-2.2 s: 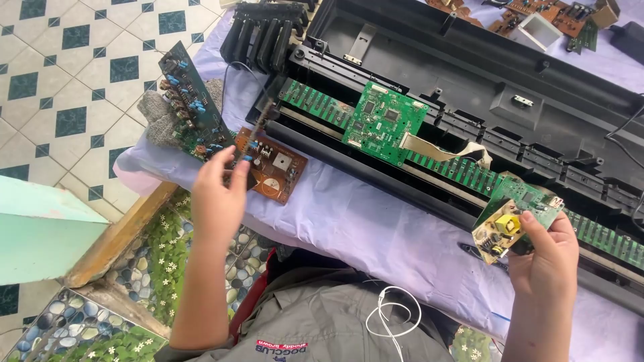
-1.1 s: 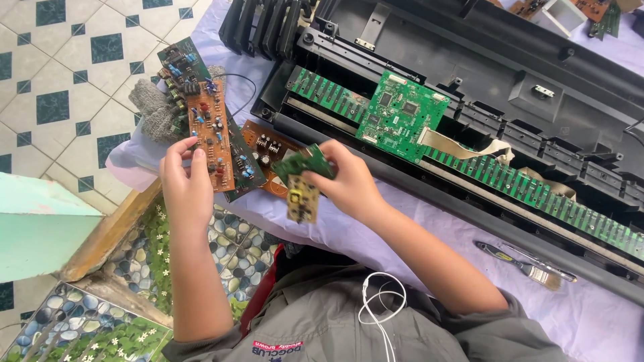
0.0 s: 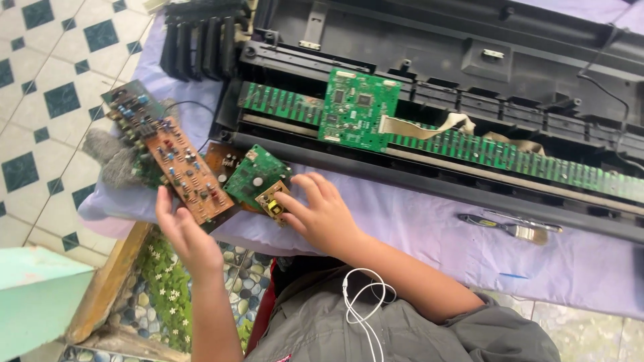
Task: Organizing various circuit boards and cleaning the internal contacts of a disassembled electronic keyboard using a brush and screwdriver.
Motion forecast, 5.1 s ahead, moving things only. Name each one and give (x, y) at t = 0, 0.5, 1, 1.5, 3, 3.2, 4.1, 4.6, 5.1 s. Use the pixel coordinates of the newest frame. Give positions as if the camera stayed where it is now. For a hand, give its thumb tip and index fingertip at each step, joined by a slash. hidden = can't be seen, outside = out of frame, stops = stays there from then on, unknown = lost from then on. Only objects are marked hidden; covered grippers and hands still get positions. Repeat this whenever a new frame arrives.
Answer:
small yellow circuit board: (275, 201) (276, 205) (260, 198) (203, 159) stops
square green circuit board with ribbon cable: (359, 110) (359, 110) (359, 110) (359, 110) (377, 144) (397, 184) (401, 225) (408, 227) (411, 227)
left hand: (182, 211)/(166, 190) (289, 223)/(266, 215) (266, 218)/(248, 198) (291, 182)/(301, 191) (351, 138)/(329, 113) (365, 186)/(364, 169) (385, 228)/(383, 195) (377, 228)/(394, 196) (417, 262)/(414, 224)
right hand: (284, 211)/(277, 193) (346, 181)/(350, 156) (411, 156)/(412, 140) (421, 155)/(426, 138) (480, 162)/(460, 133) (441, 196)/(460, 168) (436, 248)/(439, 231) (482, 232)/(484, 217) (496, 232)/(491, 218)

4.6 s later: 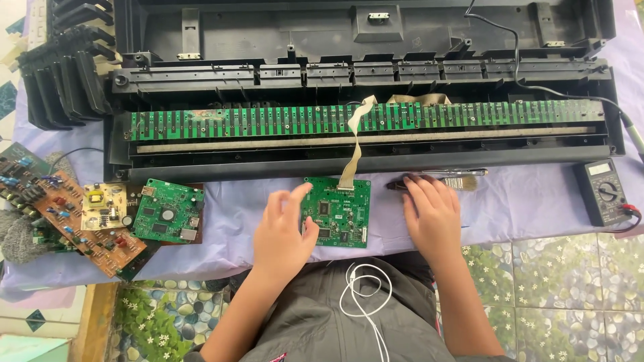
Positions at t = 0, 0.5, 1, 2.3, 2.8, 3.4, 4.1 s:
paintbrush with gray handle: (435, 184) (423, 189) (441, 202) (449, 85) (475, 95) (488, 99) (463, 96)
left hand: (304, 222)/(308, 186) (351, 244)/(337, 208) (363, 237)/(341, 204) (301, 105)/(303, 105) (304, 106)/(304, 105) (305, 100)/(304, 107) (310, 107)/(306, 106)
right hand: (408, 195)/(405, 181) (412, 194)/(405, 181) (425, 199)/(417, 190) (497, 75)/(458, 86) (521, 74)/(522, 60) (507, 77)/(502, 73) (483, 80)/(474, 77)

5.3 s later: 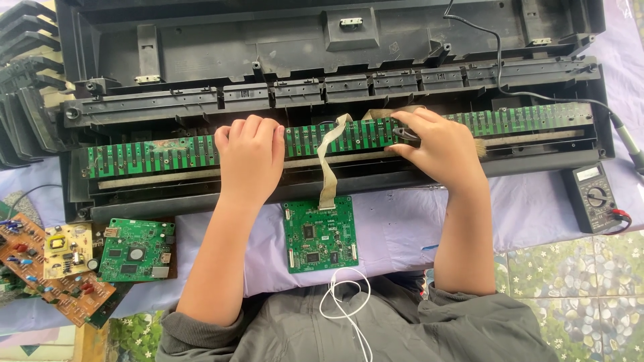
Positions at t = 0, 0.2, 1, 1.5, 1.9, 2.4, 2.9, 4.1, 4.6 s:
paintbrush with gray handle: (438, 141) (438, 142) (438, 141) (436, 141) (437, 140) (437, 143) (437, 141) (391, 225) (385, 235)
left hand: (280, 130)/(277, 131) (280, 131)/(277, 132) (282, 132)/(280, 131) (172, 149)/(197, 142) (224, 197)/(241, 183) (252, 187)/(248, 170) (253, 188)/(247, 168) (247, 188)/(246, 170) (241, 190)/(240, 177)
right hand: (393, 150)/(392, 118) (394, 149)/(392, 119) (392, 132)/(393, 116) (392, 133)/(389, 122) (394, 136)/(390, 122) (395, 134)/(388, 121) (395, 131)/(389, 122) (363, 252)/(354, 233) (427, 212)/(429, 198)

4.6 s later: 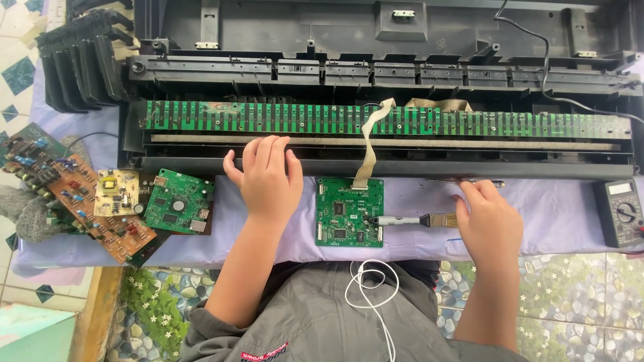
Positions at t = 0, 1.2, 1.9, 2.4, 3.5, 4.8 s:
slim clear screwdriver: (468, 182) (426, 158) (317, 109) (311, 106) (276, 94) (273, 98)
left hand: (287, 152)/(287, 139) (292, 152)/(278, 134) (290, 151)/(284, 125) (292, 151)/(283, 124) (301, 105)/(294, 113) (296, 115)/(295, 125)
right hand: (457, 201)/(461, 188) (428, 173)/(438, 170) (304, 94)/(319, 111) (305, 91)/(321, 110) (280, 74)/(275, 77) (262, 65)/(307, 88)

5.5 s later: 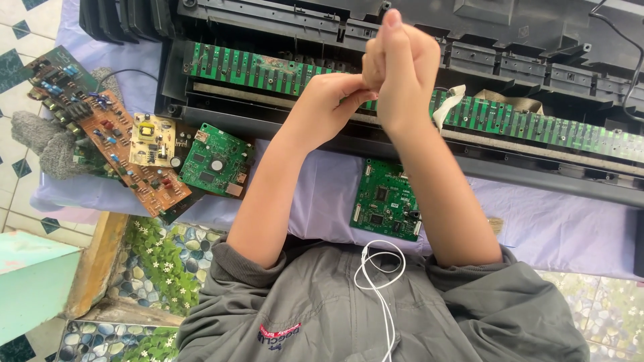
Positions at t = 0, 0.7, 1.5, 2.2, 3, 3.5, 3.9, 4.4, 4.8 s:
slim clear screwdriver: (376, 77) (377, 67) (376, 78) (377, 77) (377, 82) (382, 74) (379, 63) (386, 73) (389, 72)
left hand: (372, 92)/(377, 98) (378, 93)/(362, 98) (374, 93)/(373, 92) (375, 93)/(382, 90) (376, 96)/(376, 96) (373, 90)/(381, 90) (377, 88)/(375, 91) (383, 90)/(373, 97) (374, 85)/(379, 88)
right hand: (390, 16)/(395, 75) (370, 47)/(391, 47) (378, 67)/(395, 69) (394, 75)/(405, 83) (421, 77)/(410, 96) (374, 85)/(396, 80) (360, 59)/(383, 71) outside/(406, 63) (378, 2)/(376, 66)

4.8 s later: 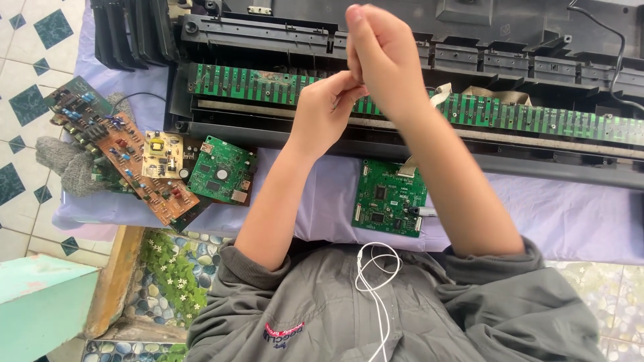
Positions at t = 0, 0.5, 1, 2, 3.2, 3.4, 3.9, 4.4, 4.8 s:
slim clear screwdriver: (372, 73) (375, 71) (378, 69) hidden (360, 79) (359, 85) hidden hidden hidden
left hand: (361, 87)/(367, 90) (360, 94)/(362, 101) (353, 92)/(363, 93) (356, 98)/(363, 93) (359, 94)/(362, 99) (352, 97)/(360, 100) (356, 103)/(357, 101) (351, 95)/(360, 96) (346, 91)/(354, 93)
right hand: (353, 11)/(358, 68) (337, 36)/(379, 67) (370, 26)/(375, 63) (392, 32)/(372, 80) (367, 35)/(348, 79) (375, 51)/(347, 23) (385, 44)/(363, 35) (355, 40)/(341, 43) (339, 57)/(332, 50)

